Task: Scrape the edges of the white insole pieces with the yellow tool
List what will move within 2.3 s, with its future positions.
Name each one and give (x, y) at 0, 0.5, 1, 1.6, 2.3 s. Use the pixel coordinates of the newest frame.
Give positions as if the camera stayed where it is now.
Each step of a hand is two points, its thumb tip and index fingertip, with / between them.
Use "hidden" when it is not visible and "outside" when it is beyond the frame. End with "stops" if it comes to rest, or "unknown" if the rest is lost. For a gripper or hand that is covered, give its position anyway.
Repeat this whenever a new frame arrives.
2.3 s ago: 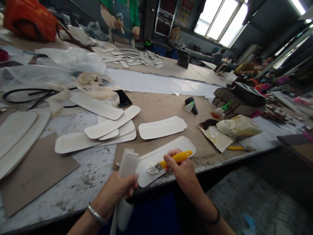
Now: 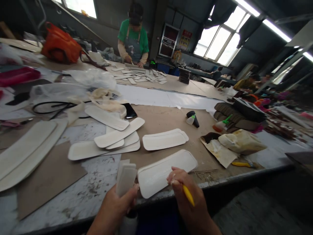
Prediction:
yellow-handled glue brush: (183, 189) (157, 192) (163, 204) (202, 186) (150, 172)
bundle of thin white strips: (125, 191) (128, 207) (126, 210) (119, 214) (127, 192)
thin white strip: hidden hidden (144, 204) (185, 195) (168, 183)
left hand: (139, 182)/(134, 195) (148, 202)/(148, 210) (151, 196)/(146, 192) (142, 202)/(135, 202) (141, 182)/(137, 191)
right hand: (175, 183)/(170, 189) (141, 187)/(145, 194) (146, 192)/(149, 198) (192, 170)/(191, 171) (147, 180)/(151, 178)

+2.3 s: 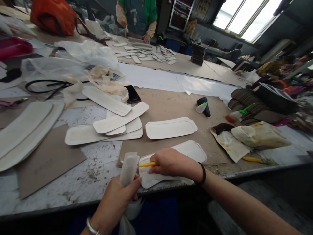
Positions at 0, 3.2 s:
yellow-handled glue brush: (154, 164) (218, 185)
white insole piece: (173, 163) (160, 181)
thin white strip: (174, 177) (160, 180)
right hand: (150, 172)/(155, 170) (202, 166)/(206, 173)

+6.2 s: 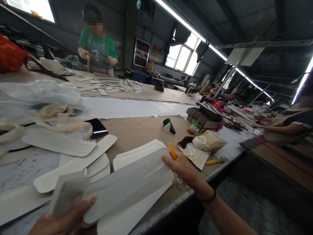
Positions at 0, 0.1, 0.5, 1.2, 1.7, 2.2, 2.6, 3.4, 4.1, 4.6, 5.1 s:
yellow-handled glue brush: (175, 163) (178, 166) (182, 172) (174, 172) (174, 175) (172, 170) (175, 169) (139, 206) (167, 188) (131, 227) (138, 217)
bundle of thin white strips: hidden hidden hidden outside (59, 227) (71, 210) (78, 200) outside outside outside outside
white insole piece: (128, 185) (127, 189) (127, 197) (137, 189) (123, 199) (131, 176) (126, 172) stops
thin white strip: (128, 187) (127, 191) (127, 199) (137, 191) (123, 200) (131, 178) (127, 173) stops
right hand: (162, 156)/(162, 158) (163, 159)/(162, 161) (168, 164)/(169, 166) (161, 166)/(165, 166) (158, 165)/(163, 171) (162, 152)/(165, 159) (173, 150)/(170, 157) (131, 201)/(139, 201) (162, 186)/(161, 186) (127, 221)/(130, 222) (133, 212)/(136, 216)

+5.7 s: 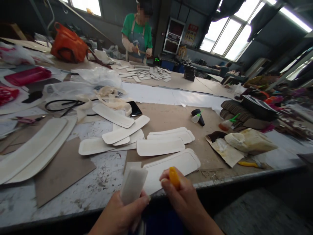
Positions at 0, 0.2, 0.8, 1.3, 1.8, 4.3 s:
yellow-handled glue brush: (174, 181) (165, 189) (185, 193) (182, 177) (152, 170) (213, 172)
bundle of thin white strips: (132, 193) (142, 198) (140, 212) (129, 193) (131, 184) hidden
white insole piece: (169, 170) (169, 170) (169, 170) (169, 170) (169, 170) (169, 179)
thin white strip: hidden hidden (165, 191) (185, 196) (166, 179) (169, 181)
left hand: (152, 193)/(145, 204) (161, 200)/(151, 227) (158, 209)/(155, 216) (144, 182)/(139, 191) (144, 178)/(139, 193) unknown
right hand: (162, 182)/(162, 185) (148, 188)/(153, 196) (174, 176)/(174, 178) (171, 180)/(179, 188) (150, 175)/(154, 175) (198, 158)/(201, 166)

